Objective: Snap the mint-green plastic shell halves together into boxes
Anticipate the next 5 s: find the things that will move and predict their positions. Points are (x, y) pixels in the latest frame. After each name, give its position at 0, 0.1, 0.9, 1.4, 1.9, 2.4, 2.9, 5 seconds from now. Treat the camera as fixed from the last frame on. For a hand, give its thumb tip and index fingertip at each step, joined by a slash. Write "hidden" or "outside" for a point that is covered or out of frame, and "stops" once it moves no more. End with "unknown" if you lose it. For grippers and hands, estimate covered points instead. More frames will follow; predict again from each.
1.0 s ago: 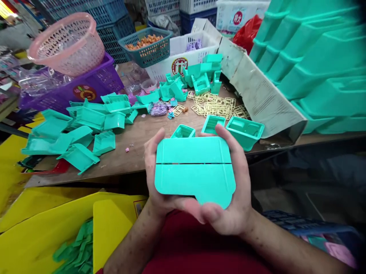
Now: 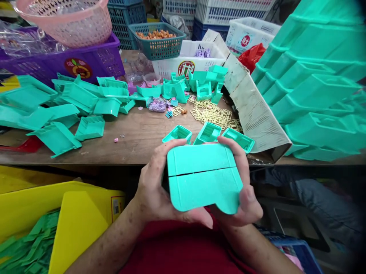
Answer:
mint-green box of two joined shell halves: (204, 177) (199, 173) (204, 169) (208, 167) (204, 161) (185, 168) (191, 168) (210, 171)
left hand: (213, 230)/(182, 143) (211, 226)/(183, 143) (223, 196)/(206, 137) (226, 193)/(199, 140) (214, 179)/(192, 138) (184, 201)/(180, 143) (204, 196)/(175, 141) unknown
right hand: (231, 177)/(219, 129) (223, 171)/(215, 128) (241, 143)/(212, 139) (244, 151)/(215, 137) (244, 149)/(218, 130) (205, 144)/(188, 142) (261, 148)/(208, 135) (263, 181)/(220, 140)

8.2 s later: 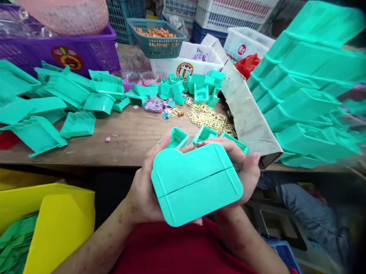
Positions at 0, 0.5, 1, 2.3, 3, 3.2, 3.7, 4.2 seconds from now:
mint-green box of two joined shell halves: hidden (177, 177) (168, 177) (130, 136) (136, 142) (133, 133) (183, 168) (180, 176)

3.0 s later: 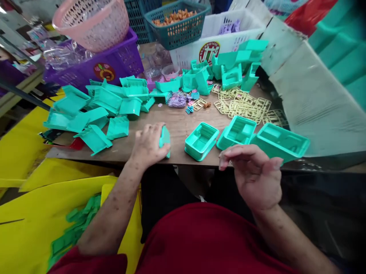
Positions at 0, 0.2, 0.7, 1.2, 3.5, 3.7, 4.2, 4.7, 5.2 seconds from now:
mint-green box of two joined shell halves: (164, 141) (160, 133) (217, 175) (214, 182) (250, 169) (230, 165) (255, 188) (229, 185) (161, 140)
left hand: (162, 144)/(162, 121) (163, 138)/(163, 113) (208, 181)/(205, 133) (193, 147)/(208, 147) (235, 190)/(226, 141) (226, 185)/(226, 143) (271, 217)/(225, 139) unknown
right hand: (282, 152)/(227, 158) (278, 156)/(227, 159) (275, 153)/(234, 122) (244, 172)/(216, 145) (358, 133)/(258, 127) outside/(275, 118) (365, 232)/(260, 147) (249, 218)/(219, 177) (224, 190)/(229, 156)

